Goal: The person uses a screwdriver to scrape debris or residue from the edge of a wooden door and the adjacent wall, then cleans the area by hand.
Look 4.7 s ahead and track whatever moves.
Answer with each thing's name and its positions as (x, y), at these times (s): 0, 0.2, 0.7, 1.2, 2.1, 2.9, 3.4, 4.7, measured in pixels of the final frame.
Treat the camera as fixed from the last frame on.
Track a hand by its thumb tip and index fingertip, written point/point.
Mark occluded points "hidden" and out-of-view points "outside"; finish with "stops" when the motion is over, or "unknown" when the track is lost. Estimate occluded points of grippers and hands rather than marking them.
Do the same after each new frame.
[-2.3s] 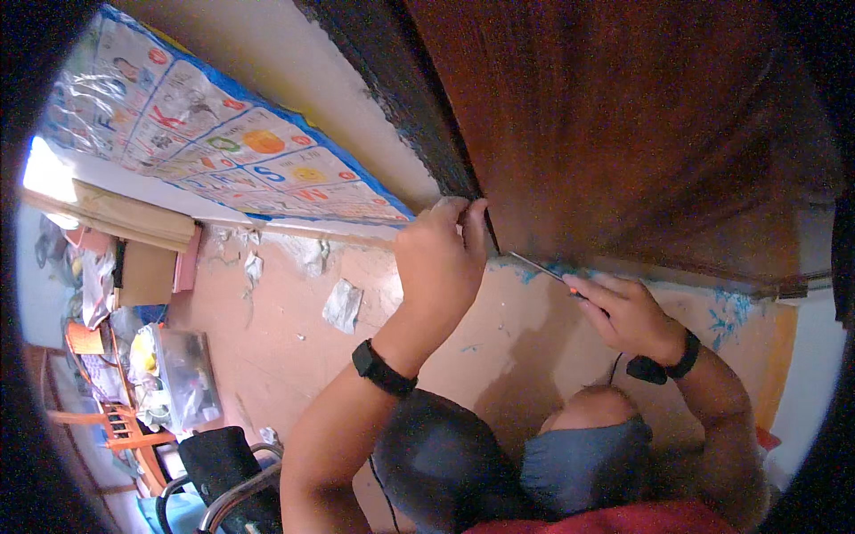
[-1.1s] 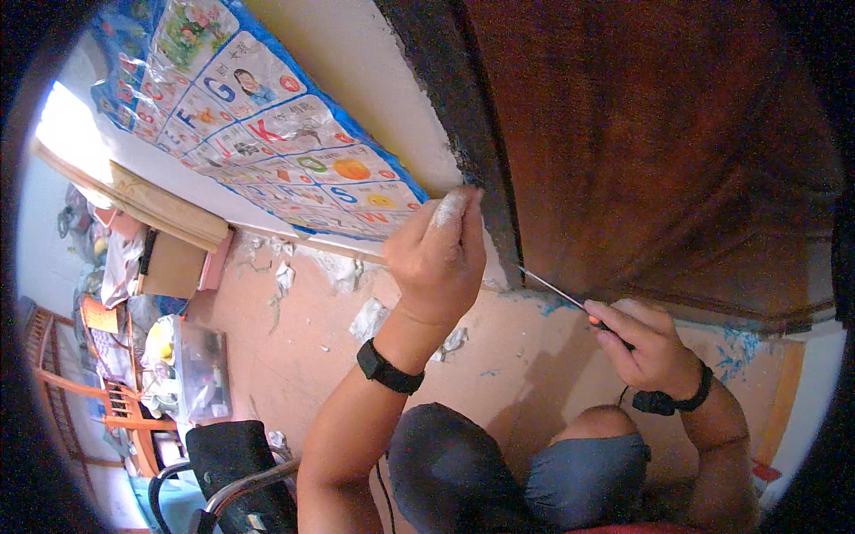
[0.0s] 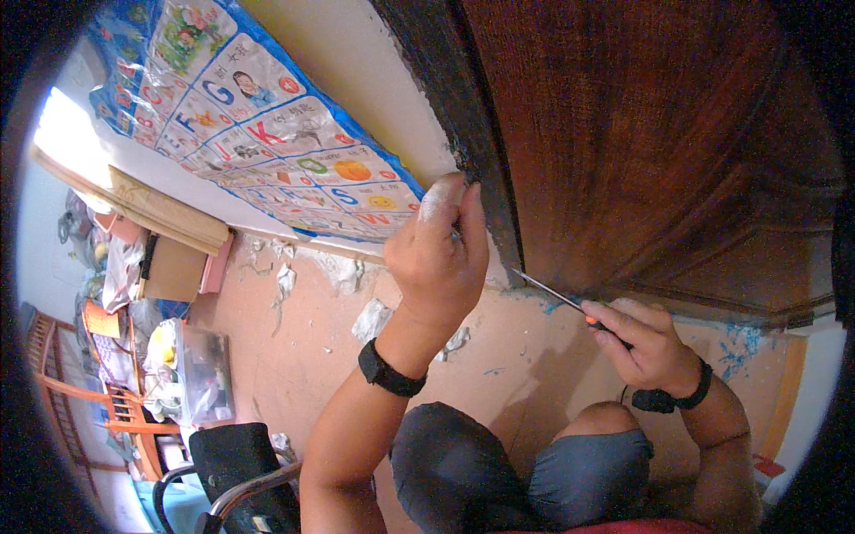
screwdriver with black and orange handle: (577, 307) (580, 309) (583, 310) (580, 311) (580, 311) (588, 309) stops
left hand: (474, 191)/(463, 185) (469, 191)/(462, 182) (482, 200)/(476, 195) (463, 167)/(457, 165) (448, 180)/(445, 177) (459, 156)/(456, 151) (447, 33)/(423, 30) (438, 135)/(434, 128)
right hand: (604, 335)/(587, 306) (606, 335)/(589, 306) (608, 337)/(590, 308) (605, 336)/(592, 310) (605, 338)/(594, 309) (607, 336)/(595, 306) (616, 337)/(607, 307) (613, 334)/(601, 303)

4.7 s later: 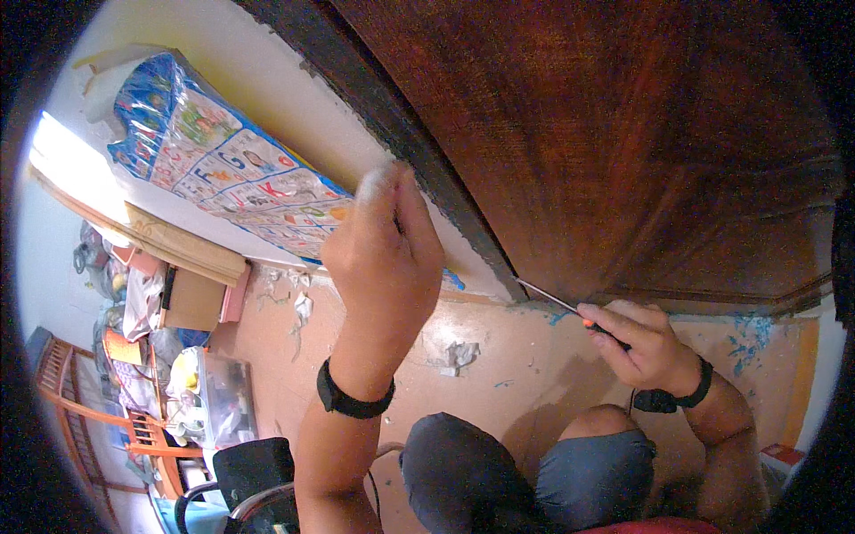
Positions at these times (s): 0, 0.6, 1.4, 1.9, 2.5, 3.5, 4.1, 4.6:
screwdriver with black and orange handle: (576, 312) (556, 282) (550, 289) (540, 293) (546, 287) (548, 287) (548, 292) (550, 321)
left hand: (408, 178)/(403, 173) (480, 262)/(456, 266) (502, 274)/(489, 274) (527, 283)/(530, 306) (544, 286)/(545, 309) (547, 285)/(551, 305) (545, 289)/(547, 305) (509, 311)/(506, 285)
right hand: (599, 338)/(582, 309) (580, 313)/(562, 277) (577, 321)/(558, 289) (569, 330)/(546, 295) (579, 323)/(557, 291) (580, 322)/(559, 288) (580, 325)/(559, 294) (594, 340)/(566, 322)

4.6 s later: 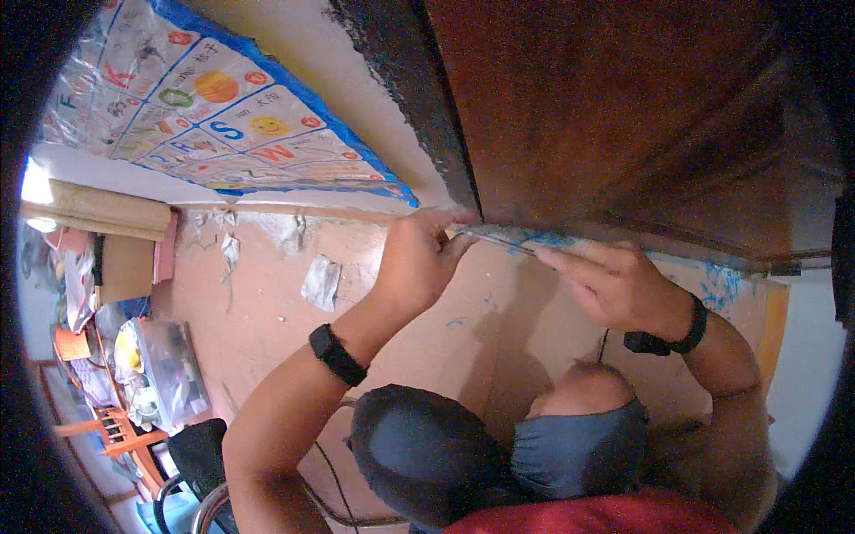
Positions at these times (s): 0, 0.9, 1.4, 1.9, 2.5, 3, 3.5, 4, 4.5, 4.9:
screwdriver with black and orange handle: (524, 250) (533, 253) (500, 243) (513, 241) (507, 243) (514, 245) (513, 244) (512, 244) (511, 250) (512, 253)
left hand: (469, 236)/(464, 204) (423, 251)/(420, 251) (393, 466)/(421, 422) outside/(496, 498) (459, 482)/(488, 472) (519, 518)/(545, 480) (356, 315)/(344, 272) (334, 300)/(334, 273) (343, 305)/(343, 280) (343, 310)/(342, 285)
right hand: (579, 277)/(547, 252) (555, 275)/(537, 259) (517, 260)/(504, 248) (523, 253)/(517, 244) (524, 265)/(512, 243) (528, 276)/(519, 255) (531, 269)/(520, 243) (530, 266)/(521, 243) (527, 271)/(517, 252) (522, 279)/(515, 251)

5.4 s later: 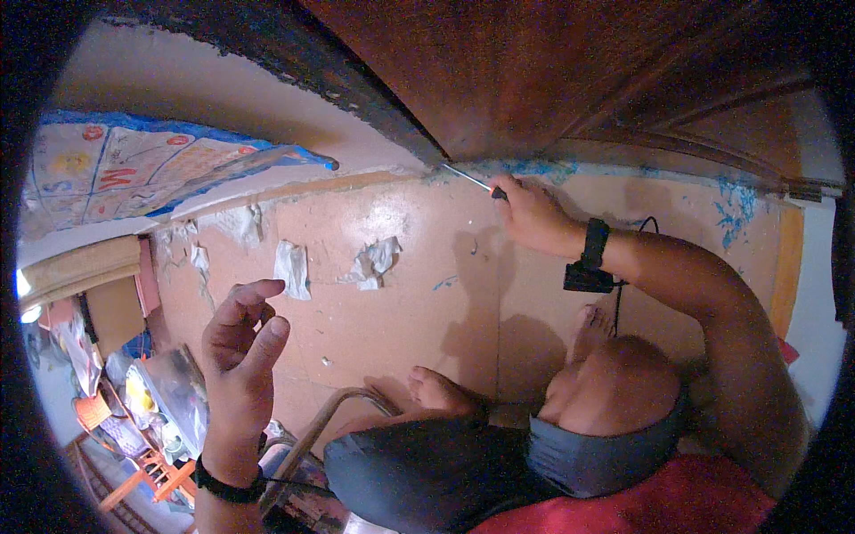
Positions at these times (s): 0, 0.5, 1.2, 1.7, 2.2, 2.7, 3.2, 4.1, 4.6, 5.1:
screwdriver with black and orange handle: (489, 188) (488, 168) (567, 130) (612, 167) (618, 173) (620, 175) (630, 160) (678, 143) (713, 127) (721, 10)
left hand: (285, 326)/(280, 293) (291, 325)/(286, 294) (330, 95)/(325, 105) (335, 38)/(316, 81) (328, 53)/(321, 84) unknown
right hand: (506, 210)/(497, 191) (515, 192)/(502, 166) (601, 179)/(583, 133) (638, 213)/(631, 167) (644, 216)/(634, 170) (645, 220)/(637, 169) (654, 214)/(647, 160) (701, 211)/(699, 147) (730, 217)/(734, 131) (767, 225)/(764, 48)

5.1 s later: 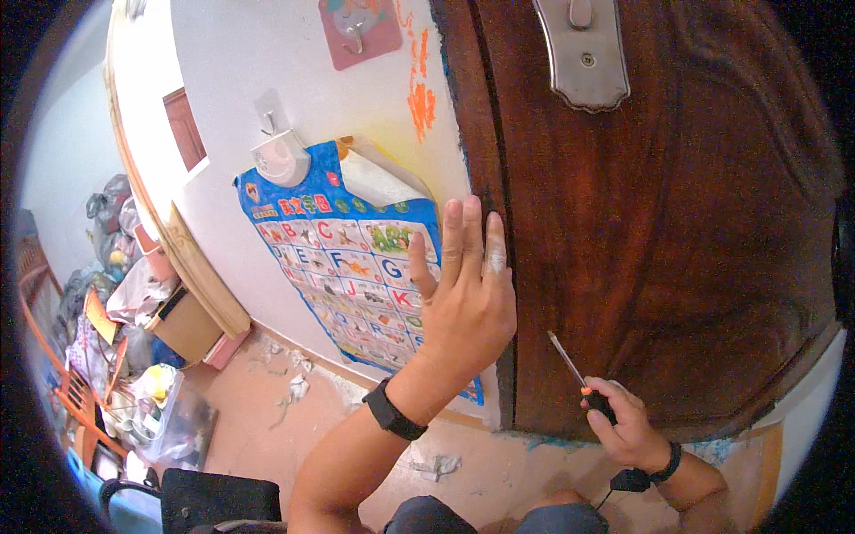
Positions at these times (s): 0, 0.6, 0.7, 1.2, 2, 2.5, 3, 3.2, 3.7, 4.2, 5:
screwdriver with black and orange handle: (583, 383) (541, 306) (534, 281) (482, 240) (565, 284) (649, 301) (660, 291) (671, 287) (674, 282) (513, 226) (466, 198)
left hand: (498, 273)/(489, 221) (473, 337)/(468, 291) (460, 339)/(453, 297) (474, 283)/(475, 260) (441, 151)/(434, 148) (462, 119)/(454, 128) (461, 112)/(471, 132) (454, 114)/(460, 129) (466, 123)/(470, 129) (460, 152)/(470, 171) (462, 166)/(459, 167)
right hand: (593, 418)/(589, 387) (543, 371)/(554, 304) (529, 348)/(541, 276) (458, 312)/(483, 213) (561, 359)/(576, 264) (659, 375)/(659, 277) (689, 359)/(671, 271) (695, 355)/(678, 274) (702, 341)/(679, 260) (551, 301)/(524, 203) (467, 263)/(479, 181)

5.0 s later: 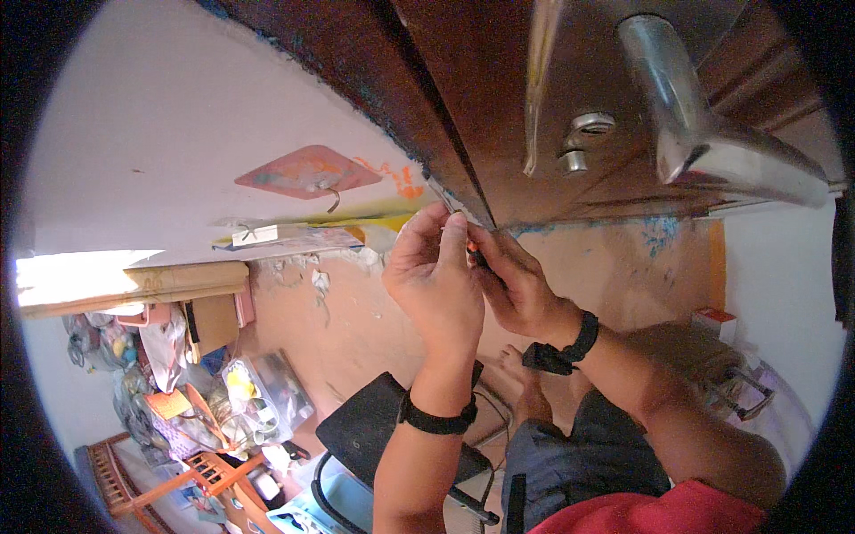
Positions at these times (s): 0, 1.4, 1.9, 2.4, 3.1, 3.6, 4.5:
screwdriver with black and orange handle: (469, 238) (467, 228) (468, 234) (468, 217) (477, 250) (472, 246) (481, 251)
left hand: (459, 219)/(450, 206) (458, 217)/(447, 201) (460, 223)/(452, 210) (455, 208)/(446, 190) (465, 235)/(466, 223) (459, 229)/(457, 213) (469, 220)/(464, 204)
right hand: (480, 268)/(471, 219) (474, 266)/(469, 224) (480, 270)/(472, 231) (479, 256)/(468, 214) (487, 286)/(490, 240) (480, 280)/(484, 233) (485, 275)/(488, 232)

